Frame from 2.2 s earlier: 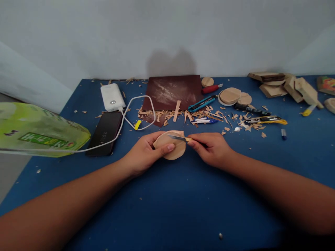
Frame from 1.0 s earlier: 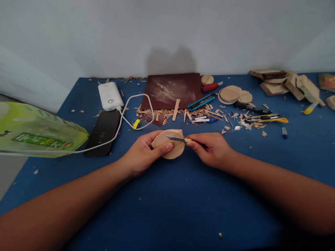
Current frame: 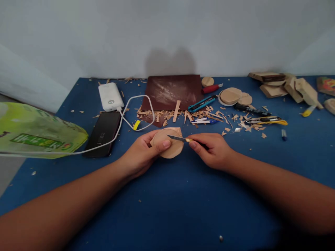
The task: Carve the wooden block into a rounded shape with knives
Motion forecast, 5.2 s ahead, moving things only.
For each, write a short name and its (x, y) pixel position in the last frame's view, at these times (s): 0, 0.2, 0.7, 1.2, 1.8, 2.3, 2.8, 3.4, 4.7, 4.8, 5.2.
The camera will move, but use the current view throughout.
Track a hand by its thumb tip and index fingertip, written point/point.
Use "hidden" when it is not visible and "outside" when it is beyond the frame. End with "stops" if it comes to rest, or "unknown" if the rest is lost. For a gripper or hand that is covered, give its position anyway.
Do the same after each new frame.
rounded wooden block with one corner: (168, 142) (168, 143) (168, 143) (169, 144) (170, 145) (169, 144) (170, 144) (172, 147) (171, 147) (171, 146) (169, 151)
carving knife with yellow and black handle: (188, 141) (188, 140) (188, 142) (189, 142) (189, 142) (189, 142) (189, 142) (189, 142) (189, 142) (189, 141) (195, 128)
left hand: (171, 143)/(174, 131) (171, 142)/(174, 131) (172, 144)/(174, 133) (172, 146)/(175, 135) (173, 146)/(175, 134) (172, 145)/(175, 134) (173, 146)/(175, 135) (174, 149)/(177, 136) (174, 149)/(177, 136) (174, 148)/(177, 136) (171, 149)/(177, 137)
right hand: (190, 146)/(186, 148) (190, 145)/(185, 146) (191, 147)/(184, 145) (190, 146)/(185, 146) (191, 146)/(186, 148) (191, 147)/(185, 147) (190, 146)/(188, 149) (191, 147)/(187, 148) (191, 148)/(185, 146) (191, 147)/(185, 145) (195, 134)/(191, 137)

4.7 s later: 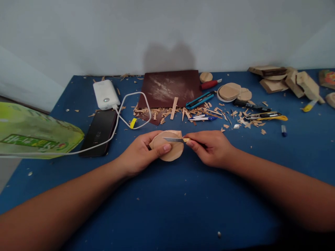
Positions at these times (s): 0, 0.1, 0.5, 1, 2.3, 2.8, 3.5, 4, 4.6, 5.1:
carving knife with yellow and black handle: (187, 140) (187, 139) (193, 125) (190, 127) (188, 130) (187, 132) (187, 131) (187, 131) (190, 130) (190, 143)
right hand: (188, 146)/(182, 144) (188, 145)/(182, 143) (192, 132)/(189, 135) (191, 134)/(188, 132) (189, 137)/(185, 136) (188, 138)/(185, 136) (188, 138)/(185, 136) (188, 138)/(185, 135) (191, 136)/(186, 134) (188, 150)/(188, 151)

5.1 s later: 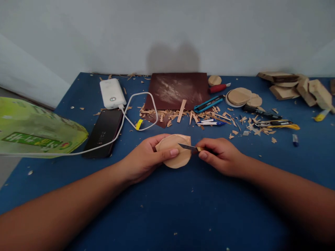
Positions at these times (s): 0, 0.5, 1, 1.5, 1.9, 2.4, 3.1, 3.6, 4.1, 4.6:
rounded wooden block with one corner: (175, 151) (174, 151) (174, 152) (173, 154) (175, 160) (176, 160) (175, 158) (174, 158) (175, 156) (175, 163)
carving knife with yellow and black handle: (200, 149) (204, 160) (207, 152) (206, 160) (200, 165) (198, 165) (198, 161) (204, 142) (201, 160) (202, 153)
left hand: (180, 153)/(184, 139) (178, 153)/(183, 140) (178, 153)/(183, 139) (179, 157)/(183, 145) (180, 161)/(184, 151) (180, 162)/(183, 151) (179, 161)/(182, 148) (178, 160)/(184, 149) (179, 157)/(185, 147) (180, 170)/(185, 159)
right hand: (198, 156)/(197, 157) (198, 180)/(212, 171) (205, 169)/(216, 162) (199, 175)/(215, 172) (193, 179)/(208, 177) (191, 178)/(204, 178) (191, 173)/(206, 176) (196, 147)/(209, 157) (196, 173)/(210, 173) (194, 159)/(208, 165)

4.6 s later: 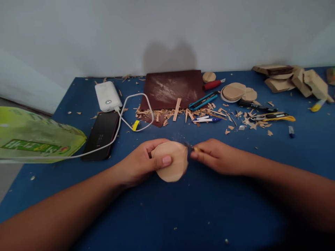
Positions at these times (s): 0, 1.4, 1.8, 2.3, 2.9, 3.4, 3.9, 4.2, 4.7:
rounded wooden block with one corner: (170, 160) (172, 154) (172, 155) (172, 157) (171, 151) stops
carving knife with yellow and black handle: (197, 150) (194, 153) (194, 154) (197, 141) (194, 151) (194, 152) (199, 134) (195, 148) (193, 149)
left hand: (174, 167)/(181, 156) (177, 156)/(179, 144) (177, 158)/(180, 145) (177, 162)/(179, 150) (176, 152)/(177, 139) (177, 154)/(179, 140) (175, 153)/(177, 140) (176, 151)/(178, 138) (178, 154)/(179, 139)
right hand: (189, 155)/(204, 161) (188, 164)/(203, 167) (192, 163)/(203, 168) (193, 144)/(203, 157) (192, 158)/(204, 164) (192, 158)/(204, 165) (193, 139)/(203, 154) (193, 150)/(203, 162) (190, 152)/(199, 163)

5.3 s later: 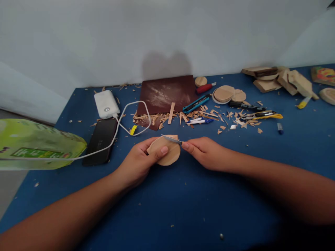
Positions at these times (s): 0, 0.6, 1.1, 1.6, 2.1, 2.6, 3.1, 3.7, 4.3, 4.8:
rounded wooden block with one corner: (165, 150) (160, 147) (161, 146) (160, 145) (155, 142) (144, 137) (139, 134) (138, 131) (140, 128) (143, 128)
carving knife with yellow and black handle: (184, 144) (191, 132) (186, 141) (184, 142) (184, 142) (183, 144) (180, 139) (177, 135) stops
left hand: (169, 149)/(171, 138) (163, 148)/(164, 136) (163, 144)/(166, 135) (161, 144)/(165, 134) (154, 140)/(160, 131) (146, 135)/(146, 127) (141, 129)/(138, 123) (139, 127)/(138, 121) (140, 125)/(137, 120) (144, 127)/(140, 121)
right hand: (181, 145)/(188, 158) (187, 130)/(198, 145) (182, 142)/(192, 154) (182, 143)/(190, 155) (181, 145)/(189, 156) (183, 149)/(184, 156) (182, 148)/(187, 154) (185, 139)/(193, 152) (186, 139)/(195, 154) (187, 139)/(195, 155)

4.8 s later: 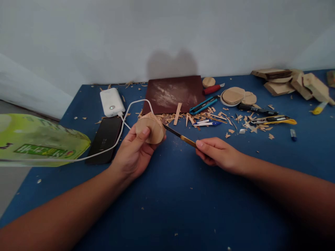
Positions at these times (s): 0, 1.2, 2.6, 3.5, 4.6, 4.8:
rounded wooden block with one corner: (150, 128) (147, 125) (150, 127) (153, 129) (152, 130) (164, 142)
carving knife with yellow and black handle: (185, 139) (184, 141) (186, 141) (188, 143) (195, 139) (194, 132)
left hand: (151, 128)/(146, 121) (146, 122)/(143, 116) (149, 124)/(149, 119) (151, 126)/(153, 121) (150, 127)/(153, 120) (163, 141)/(164, 132)
right hand: (195, 142)/(203, 159) (194, 144)/(204, 159) (191, 147)/(186, 148) (193, 142)/(189, 152) (195, 139)/(194, 142) (195, 143)/(198, 139)

